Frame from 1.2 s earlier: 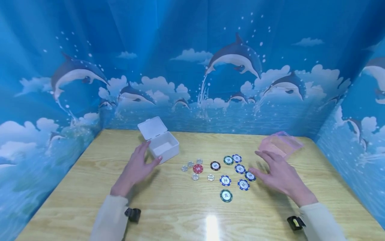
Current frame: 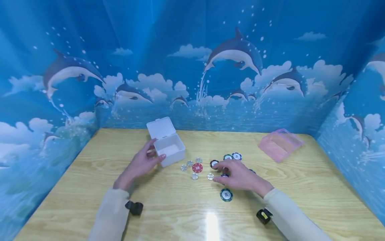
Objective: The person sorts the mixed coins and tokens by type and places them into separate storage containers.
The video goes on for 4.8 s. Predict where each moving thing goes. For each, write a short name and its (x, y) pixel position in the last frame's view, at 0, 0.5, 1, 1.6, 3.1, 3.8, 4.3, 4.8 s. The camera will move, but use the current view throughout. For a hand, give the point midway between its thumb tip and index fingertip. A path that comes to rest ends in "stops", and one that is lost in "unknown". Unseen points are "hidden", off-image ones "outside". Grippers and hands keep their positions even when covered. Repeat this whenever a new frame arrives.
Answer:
silver coin: (211, 177) (211, 177) (210, 175) (211, 174) (198, 153) (187, 144) (181, 143) hidden
right hand: (212, 174) (209, 176) (210, 176) (211, 176) (198, 153) (188, 143) (182, 142) (180, 142)

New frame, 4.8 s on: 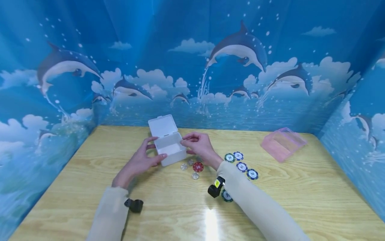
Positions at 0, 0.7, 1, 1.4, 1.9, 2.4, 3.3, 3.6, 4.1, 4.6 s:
right hand: (181, 141) (183, 140) (185, 141) (189, 144) (197, 148) (199, 154) (198, 160) stops

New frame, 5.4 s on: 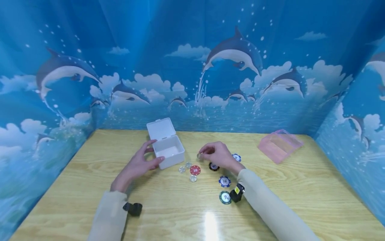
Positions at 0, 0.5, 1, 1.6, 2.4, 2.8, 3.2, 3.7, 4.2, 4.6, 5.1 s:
silver coin: (199, 155) (197, 152) (193, 149) (186, 146) (179, 144) (180, 145) hidden hidden hidden hidden hidden
right hand: (198, 156) (197, 150) (193, 147) (188, 144) (181, 142) (180, 143) (180, 143) (182, 143) (183, 145) (186, 151) (190, 165)

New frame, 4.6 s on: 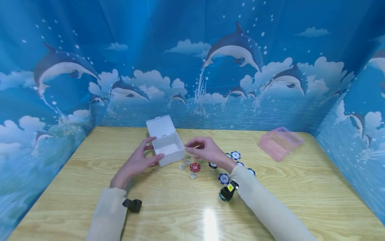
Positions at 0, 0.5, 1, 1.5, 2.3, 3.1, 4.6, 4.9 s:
silver coin: (193, 176) (193, 176) (193, 176) (193, 176) (194, 175) (193, 168) (181, 141) (180, 142)
right hand: (185, 148) (189, 162) (192, 171) (191, 177) (193, 177) (192, 168) (182, 140) (180, 140)

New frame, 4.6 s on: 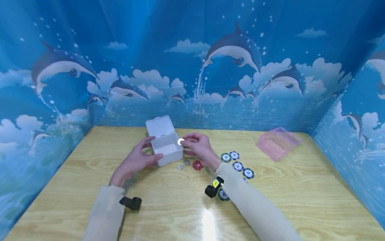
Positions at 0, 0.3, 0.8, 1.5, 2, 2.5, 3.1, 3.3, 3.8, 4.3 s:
right hand: (181, 140) (179, 140) (178, 140) (177, 140) (178, 140) (180, 142) (186, 149) (186, 153) (185, 159) (184, 161)

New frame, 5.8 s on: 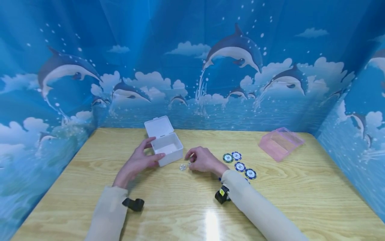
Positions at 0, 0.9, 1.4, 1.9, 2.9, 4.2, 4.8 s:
silver coin: (189, 164) (190, 164) (190, 164) (191, 164) (191, 163) (185, 146) (181, 143)
right hand: (187, 164) (188, 165) (189, 166) (191, 167) (190, 164) (186, 146) (182, 142)

